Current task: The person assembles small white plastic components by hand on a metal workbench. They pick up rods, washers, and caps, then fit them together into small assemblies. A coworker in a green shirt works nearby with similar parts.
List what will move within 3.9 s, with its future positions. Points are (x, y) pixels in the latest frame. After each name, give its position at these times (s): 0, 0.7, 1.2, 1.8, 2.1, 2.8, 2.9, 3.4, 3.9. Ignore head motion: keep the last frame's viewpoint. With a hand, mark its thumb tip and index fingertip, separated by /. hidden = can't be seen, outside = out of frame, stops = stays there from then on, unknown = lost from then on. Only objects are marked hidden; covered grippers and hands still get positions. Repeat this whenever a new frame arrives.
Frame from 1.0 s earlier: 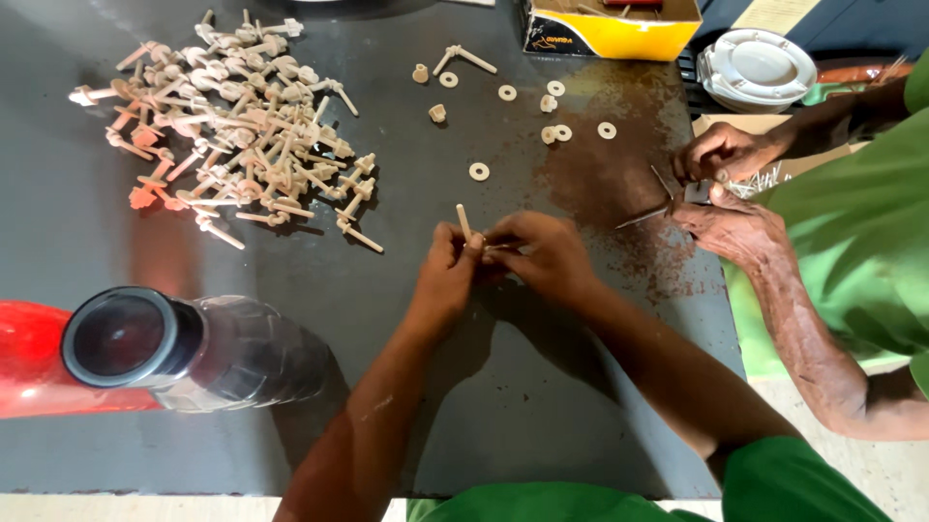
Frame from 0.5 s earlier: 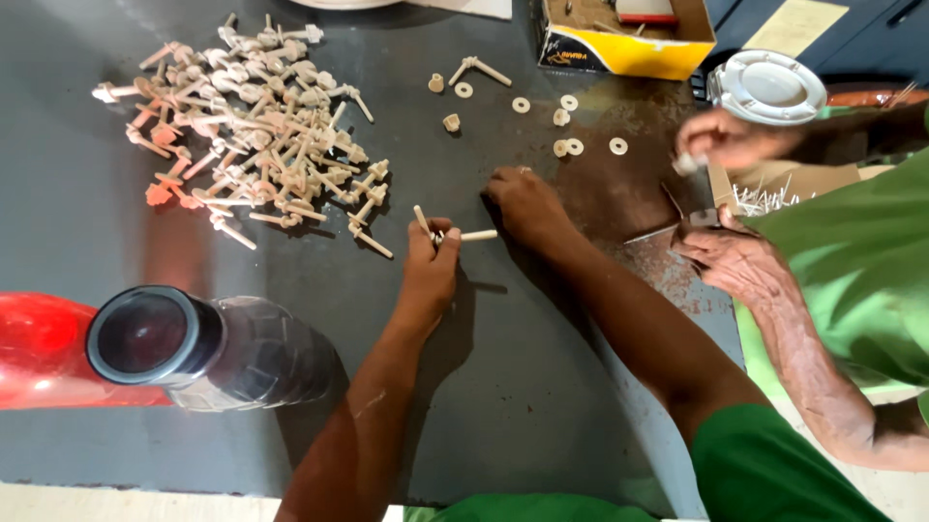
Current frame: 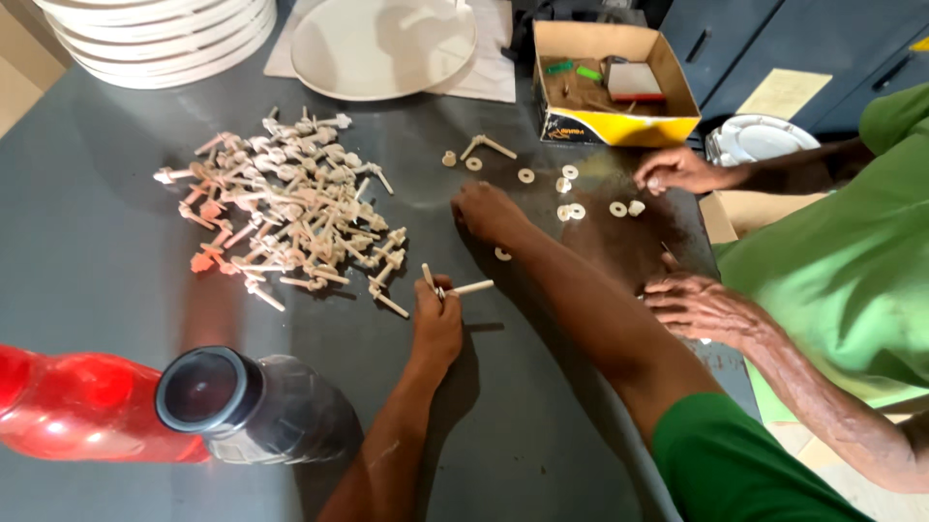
white L-shaped plastic hinge bolt: (451, 291) (493, 322) (503, 327) (499, 322) (501, 324) (502, 324) (502, 322) (514, 320) (429, 357)
white plastic cap nut: (491, 238) (549, 317) (551, 328) (548, 324) (549, 325) (542, 330) (540, 327) (549, 328) (468, 350)
left hand: (451, 289)/(444, 282) (490, 323)/(487, 313) (505, 329)/(499, 318) (496, 323)/(493, 316) (498, 327)/(497, 318) (501, 321)/(495, 314) (500, 320)/(493, 312) (509, 317)/(504, 310) (431, 365)/(431, 357)
right hand: (458, 218)/(458, 214) (545, 329)/(545, 306) (565, 298)/(540, 336) (570, 359)/(558, 323) (580, 346)/(566, 316) (568, 336)/(550, 351) (576, 350)/(568, 321) (548, 345)/(548, 332) (467, 357)/(469, 334)

